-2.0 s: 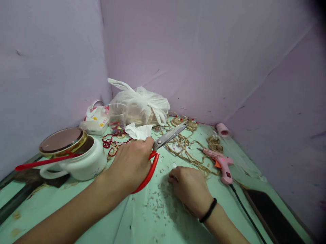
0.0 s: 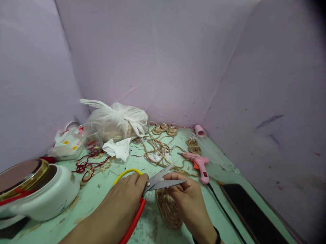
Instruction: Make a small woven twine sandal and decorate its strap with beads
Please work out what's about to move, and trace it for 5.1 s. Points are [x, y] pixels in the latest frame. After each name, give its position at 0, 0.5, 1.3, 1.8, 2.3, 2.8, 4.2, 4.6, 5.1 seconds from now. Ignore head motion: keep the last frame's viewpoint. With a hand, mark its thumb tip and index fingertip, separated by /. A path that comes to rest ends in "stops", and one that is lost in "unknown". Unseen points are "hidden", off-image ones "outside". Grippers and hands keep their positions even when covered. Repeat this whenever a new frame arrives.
scissors with red and yellow handles: [147, 185] [147, 186] [148, 187] [149, 188] [140, 174] [147, 185] [148, 187] stops
left hand: [136, 198]/[149, 186] [134, 200]/[148, 194] [137, 201]/[151, 186] [133, 199]/[148, 196] [128, 191]/[143, 180] [134, 193]/[149, 180] [136, 195]/[151, 181] [137, 198]/[149, 191] [135, 202]/[147, 198]
right hand: [164, 185]/[163, 181] [166, 186]/[164, 182] [164, 186]/[158, 187] [168, 187]/[163, 193] [162, 184]/[161, 184] [164, 186]/[160, 183] [167, 193]/[159, 189] [165, 188]/[158, 188] [163, 184]/[163, 190]

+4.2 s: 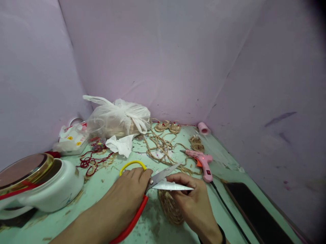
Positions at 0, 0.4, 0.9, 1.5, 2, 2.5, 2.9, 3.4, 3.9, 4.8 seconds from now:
scissors with red and yellow handles: [150, 183] [151, 184] [152, 183] [143, 172] [132, 163] [122, 151] [124, 151] [138, 171] [144, 183] [151, 182]
small white bead: hidden hidden [167, 179] [161, 180] [159, 178] hidden hidden hidden hidden hidden
small white bead: hidden hidden hidden hidden hidden hidden hidden [151, 189] [151, 190] [169, 175]
left hand: [139, 191]/[154, 177] [139, 194]/[152, 187] [138, 198]/[150, 194] [145, 182]/[145, 183] [144, 170]/[141, 172] [125, 160]/[126, 156] [125, 163]/[127, 157] [151, 187]/[149, 173] [149, 188]/[151, 185] [140, 192]/[152, 179]
right hand: [170, 190]/[162, 186] [168, 185]/[161, 185] [167, 181]/[167, 186] [160, 183]/[160, 185] [158, 180]/[158, 182] [160, 183]/[154, 179] [153, 196]/[150, 201] [153, 188]/[155, 196] [151, 191]/[151, 196] [170, 180]/[166, 179]

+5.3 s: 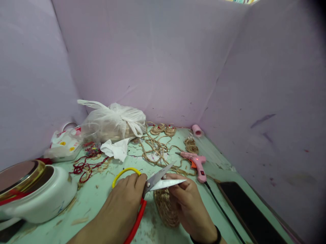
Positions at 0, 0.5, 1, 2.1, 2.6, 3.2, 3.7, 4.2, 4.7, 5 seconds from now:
scissors with red and yellow handles: [147, 186] [147, 188] [148, 189] [146, 187] [147, 187] [149, 190] [144, 184] [140, 179] [143, 181] [147, 186]
left hand: [135, 195]/[147, 182] [136, 198]/[148, 186] [132, 201]/[146, 196] [135, 198]/[148, 184] [137, 198]/[150, 184] [135, 207]/[147, 202] [132, 199]/[144, 194] [127, 200]/[141, 189] [133, 194]/[144, 189] [134, 192]/[147, 181]
right hand: [164, 182]/[162, 180] [161, 187]/[159, 182] [163, 183]/[161, 190] [162, 186]/[161, 181] [162, 186]/[162, 183] [162, 181]/[162, 180] [164, 179]/[166, 176] [166, 178]/[165, 178] [164, 181]/[165, 174] [161, 188]/[164, 177]

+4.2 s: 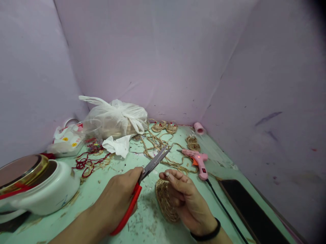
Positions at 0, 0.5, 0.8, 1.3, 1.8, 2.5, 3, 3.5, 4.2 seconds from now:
scissors with red and yellow handles: [142, 175] [144, 177] [148, 182] [148, 181] [149, 184] [115, 157] [115, 162] [113, 165] [113, 165]
small white bead: [167, 174] [166, 174] [165, 175] hidden hidden [185, 165] [177, 171] [173, 172] [168, 174]
left hand: [129, 195]/[143, 184] [134, 190]/[146, 185] [135, 188]/[149, 178] [135, 186]/[147, 176] [136, 189]/[148, 182] [113, 166]/[111, 169] [118, 172]/[118, 174] [136, 189]/[137, 196] [144, 189]/[148, 194]
right hand: [168, 174]/[167, 174] [166, 177]/[167, 171] [163, 184]/[166, 174] [164, 187]/[165, 176] [163, 187]/[165, 180] [184, 167]/[184, 166] [176, 168]/[177, 176] [172, 168]/[173, 179] [168, 170]/[168, 179]

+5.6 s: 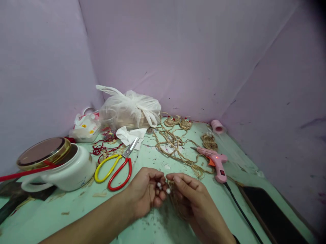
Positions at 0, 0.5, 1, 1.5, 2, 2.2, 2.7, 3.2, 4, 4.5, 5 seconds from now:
scissors with red and yellow handles: [125, 155] [125, 155] [125, 155] [125, 155] [125, 155] [125, 155] [125, 155] [125, 155] [127, 154] [141, 162] [158, 173]
small white bead: [159, 185] [166, 188] [154, 167] [178, 182] [171, 179] [166, 168] [172, 176] [180, 173] [182, 173] [185, 170] [185, 170]
small white bead: [168, 191] [173, 191] [191, 195] [187, 191] [176, 193] hidden hidden hidden hidden hidden hidden
left hand: [164, 177]/[167, 182] [170, 179]/[175, 187] [157, 166]/[158, 164] [170, 173]/[173, 178] [169, 181]/[173, 186] [166, 170]/[165, 170] [169, 171]/[170, 181] [155, 158]/[155, 158] [121, 168]/[126, 155] unknown
right hand: [171, 178]/[165, 179] [178, 173]/[177, 185] [184, 167]/[179, 169] [189, 163]/[173, 159] [183, 166]/[167, 165] [175, 174]/[170, 173] [171, 178]/[170, 178] [181, 172]/[180, 179] [184, 174]/[184, 177] [188, 171]/[187, 175] [188, 174]/[188, 179]

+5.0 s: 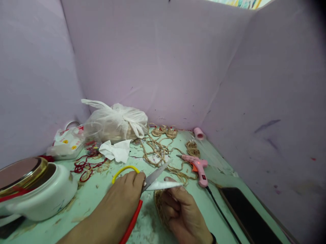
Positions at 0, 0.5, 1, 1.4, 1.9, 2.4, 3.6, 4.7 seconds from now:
scissors with red and yellow handles: [144, 185] [148, 190] [147, 192] [148, 195] [148, 192] [147, 189] [148, 196] [119, 169]
small white bead: [167, 180] [163, 185] [164, 183] [166, 181] [167, 179] [163, 183] hidden hidden
left hand: [133, 192]/[145, 183] [136, 192]/[148, 186] [131, 198]/[145, 191] [130, 209]/[147, 196] unknown
right hand: [168, 183]/[169, 188] [163, 190]/[164, 188] [161, 190]/[162, 186] [162, 190]/[163, 191] [169, 182]/[167, 190] [162, 194]/[166, 194] [160, 193]/[164, 194] [142, 187]/[142, 186]

